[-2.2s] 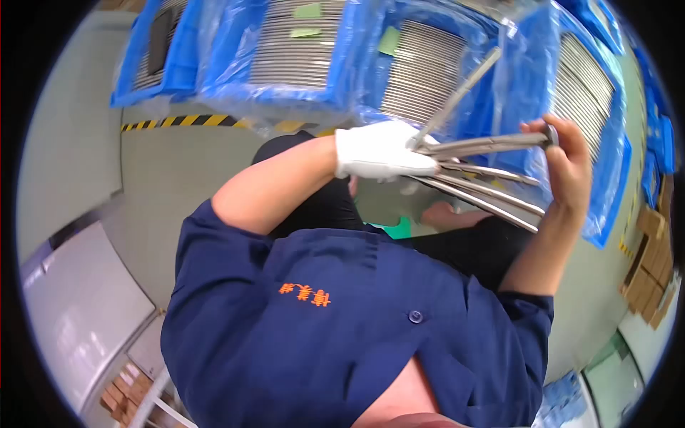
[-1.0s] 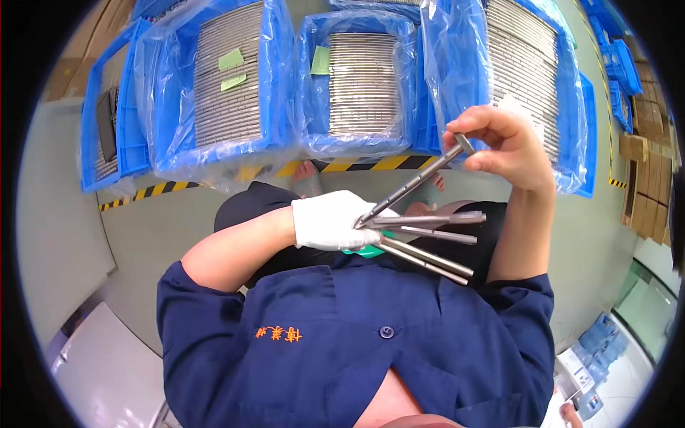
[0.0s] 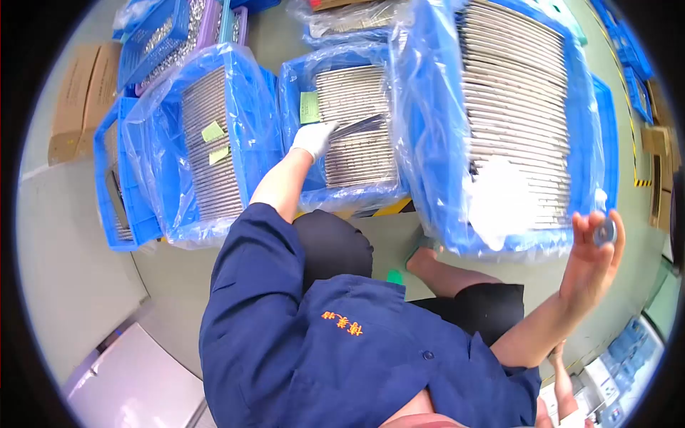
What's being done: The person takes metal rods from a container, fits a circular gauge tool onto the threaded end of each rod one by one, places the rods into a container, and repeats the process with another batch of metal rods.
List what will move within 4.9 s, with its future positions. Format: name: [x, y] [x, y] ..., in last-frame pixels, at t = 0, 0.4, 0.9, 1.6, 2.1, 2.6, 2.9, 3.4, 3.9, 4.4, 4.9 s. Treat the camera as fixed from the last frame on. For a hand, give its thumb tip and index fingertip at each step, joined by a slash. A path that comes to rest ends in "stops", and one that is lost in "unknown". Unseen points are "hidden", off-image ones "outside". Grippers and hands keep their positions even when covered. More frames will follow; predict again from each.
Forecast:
round metal ring gauge: [605, 232] [597, 213] [590, 209] [593, 210] [615, 241] [627, 287] [630, 290] hidden hidden hidden hidden
bunch of metal rods: hidden hidden hidden hidden [533, 70] [533, 70] [539, 71] [561, 61] [497, 303] [338, 302] [281, 198]
left hand: [327, 137]/[337, 126] [349, 140]/[351, 116] [352, 125]/[360, 122] [333, 112]/[336, 122] outside [510, 58]/[508, 38] [516, 73]/[505, 45] [533, 65]/[518, 43] [468, 324]/[481, 321] [326, 358]/[366, 336] [279, 260]/[291, 250]
right hand: [611, 252]/[610, 211] [606, 237]/[601, 196] [598, 231]/[594, 192] [601, 233]/[599, 193] [611, 254]/[621, 220] [620, 294]/[635, 271] [624, 299]/[637, 274] [611, 268]/[611, 255] [513, 282]/[496, 278] [296, 325]/[300, 309] [361, 232]/[336, 217]

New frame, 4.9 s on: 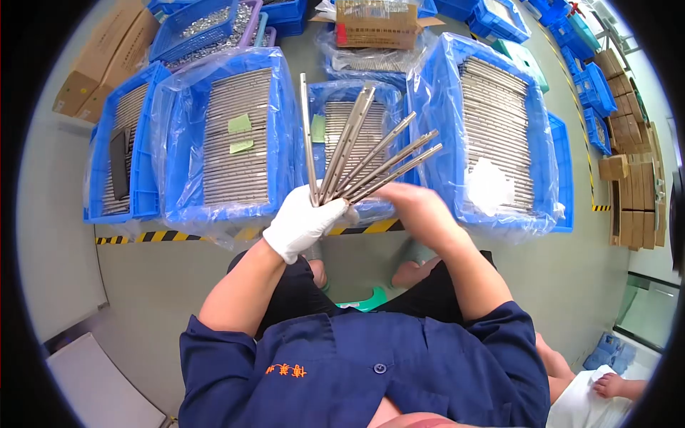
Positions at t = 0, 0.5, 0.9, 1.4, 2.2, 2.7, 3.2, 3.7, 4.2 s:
round metal ring gauge: hidden [463, 153] [458, 157] [469, 173] [463, 173] [450, 185] [457, 166] [451, 190] [460, 193]
bunch of metal rods: [353, 155] [371, 166] [370, 171] [380, 179] [387, 185] [390, 189] [398, 210] [398, 223] [400, 232]
left hand: [345, 203]/[347, 203] [365, 212]/[365, 212] [370, 218]/[369, 221] [356, 223]/[355, 225] [360, 232]/[358, 234] [363, 232]/[360, 234] [373, 233]/[377, 229] [378, 246]/[377, 247] [375, 254]/[375, 256]
right hand: [400, 198]/[382, 185] [462, 157]/[454, 133] [457, 165]/[457, 138] [465, 191]/[458, 156] [461, 186]/[453, 159] [446, 198]/[440, 173] [460, 176]/[450, 154] [457, 201]/[449, 173] [453, 211]/[448, 181]

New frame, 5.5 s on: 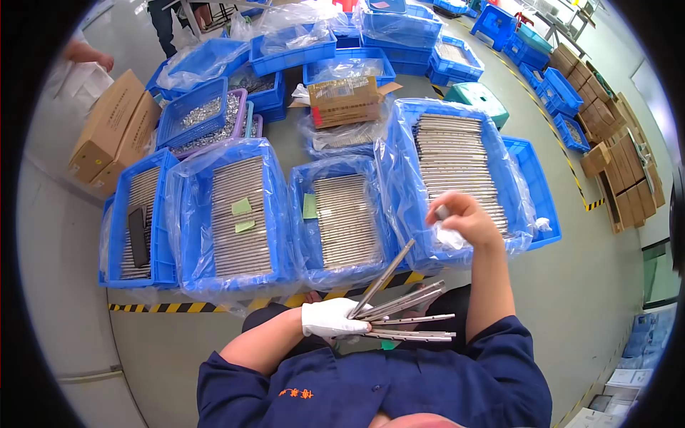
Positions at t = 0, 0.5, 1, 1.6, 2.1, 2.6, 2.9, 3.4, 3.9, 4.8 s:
round metal ring gauge: [442, 213] hidden hidden hidden hidden [405, 205] [406, 210] [406, 210] [423, 215] [407, 229]
bunch of metal rods: [394, 307] [337, 258] [399, 234] [368, 232] [323, 224] [340, 230] [336, 236] [334, 236] [329, 231] [340, 236]
left hand: [370, 329]/[376, 321] [355, 280]/[356, 281] [304, 243]/[329, 244] [375, 270]/[378, 275] [331, 257]/[334, 255] [341, 263]/[342, 257] [342, 269]/[343, 268] [344, 269]/[347, 272] [329, 267]/[329, 271] [337, 270]/[337, 271]
right hand: [439, 224]/[432, 209] [365, 257]/[347, 239] [368, 240]/[376, 240] [385, 226]/[378, 222] [379, 266]/[357, 257] [417, 204]/[401, 193] [409, 209]/[396, 196] [404, 213]/[400, 194] [424, 225]/[414, 200] [407, 244]/[402, 221]

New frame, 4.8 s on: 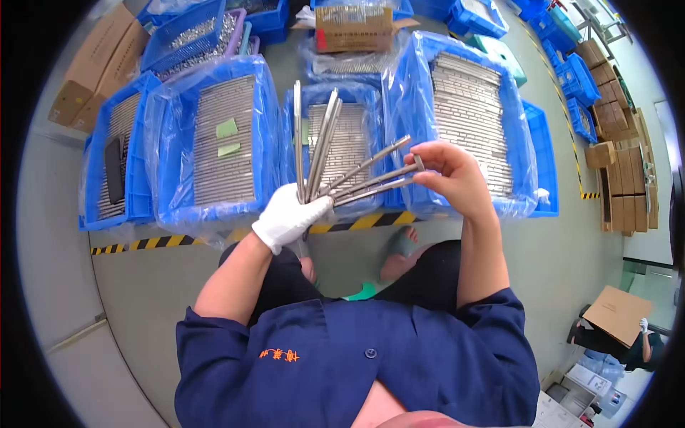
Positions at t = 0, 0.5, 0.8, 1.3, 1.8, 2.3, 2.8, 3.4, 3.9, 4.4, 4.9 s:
round metal ring gauge: [420, 164] [425, 158] [421, 153] [420, 157] [432, 157] [429, 170] [432, 173] [425, 184] [420, 208] [418, 192] [503, 147]
bunch of metal rods: [337, 163] [350, 175] [349, 171] [373, 204] [370, 205] [379, 217] [378, 223] [389, 263] [385, 274] [387, 261] [395, 250]
left hand: [331, 202]/[329, 203] [336, 215]/[331, 217] [334, 205]/[340, 191] [352, 228]/[359, 218] [346, 236]/[351, 228] [349, 241]/[359, 236] [347, 248]/[358, 240] [358, 280]/[369, 270] [352, 286]/[365, 274] [355, 273]/[366, 263] [371, 278]/[380, 262]
right hand: [417, 182]/[415, 154] [423, 169]/[418, 148] [419, 160]/[415, 146] [421, 166]/[411, 148] [427, 169]/[419, 147] [428, 184]/[419, 158] [428, 186]/[421, 161] [428, 204]/[417, 173] [418, 226]/[408, 197] [417, 210]/[409, 182] [512, 153]/[501, 131]

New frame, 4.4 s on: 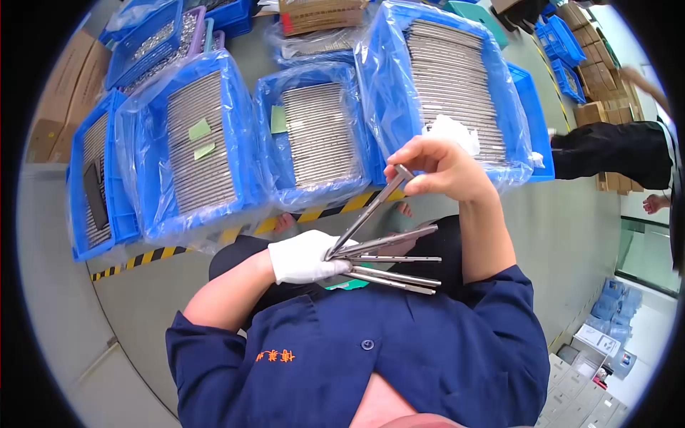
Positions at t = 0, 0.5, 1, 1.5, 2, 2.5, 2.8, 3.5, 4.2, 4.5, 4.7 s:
round metal ring gauge: [405, 173] [496, 115] hidden hidden hidden [518, 133] [510, 126] [498, 121] [509, 119] [532, 137] [536, 155]
bunch of metal rods: [380, 248] [387, 238] [356, 127] [368, 127] [314, 79] [318, 114] [321, 116] [318, 114] hidden hidden hidden
left hand: [347, 266]/[359, 253] [363, 272]/[372, 252] [363, 166]/[368, 147] [375, 163]/[378, 143] [295, 102]/[295, 86] [300, 117]/[307, 112] [313, 125]/[314, 108] [317, 112]/[320, 109] [305, 118]/[291, 116] [323, 53]/[309, 44] [440, 23]/[440, 8]
right hand: [406, 193]/[393, 163] [506, 120]/[492, 97] [610, 395]/[615, 397] [604, 388]/[607, 388] [605, 300]/[609, 290] [529, 135]/[518, 126] [519, 124]/[511, 121] [506, 118]/[500, 115] [513, 119]/[510, 115] [537, 140]/[531, 131] [536, 158]/[533, 146]

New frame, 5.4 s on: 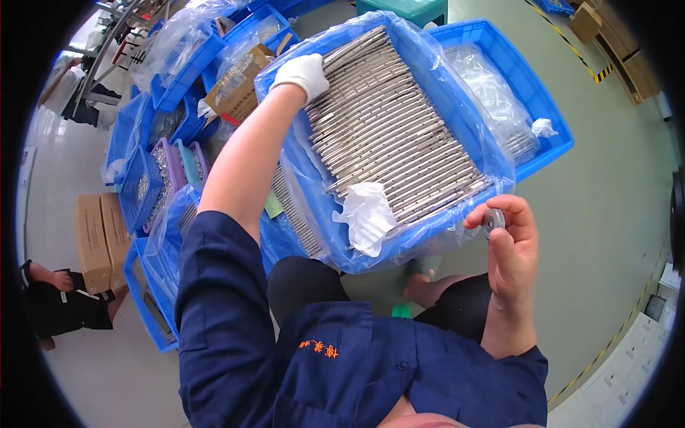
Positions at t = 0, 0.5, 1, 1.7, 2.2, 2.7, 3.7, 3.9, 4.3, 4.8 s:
round metal ring gauge: [493, 223] [477, 226] hidden hidden hidden [264, 237] [251, 260] [267, 267] [265, 278] [266, 266]
bunch of metal rods: [349, 53] [354, 47] [225, 158] [272, 307] [239, 267] [242, 261] [243, 269] [245, 271] [256, 269] [266, 271]
left hand: [321, 77]/[318, 69] [329, 63]/[329, 59] [231, 262]/[241, 252] [249, 336]/[273, 345] [243, 311]/[254, 311] [247, 307]/[252, 305] [249, 315]/[257, 317] [244, 313]/[250, 311] [253, 314]/[259, 311] [262, 318]/[264, 315]
right hand: [489, 233]/[490, 201] [482, 223]/[476, 207] [319, 275]/[303, 233] [238, 330]/[242, 328] [281, 292]/[263, 288] [262, 242]/[255, 223] [253, 267]/[241, 247] [274, 275]/[256, 252] [272, 292]/[254, 267] [269, 277]/[259, 254]

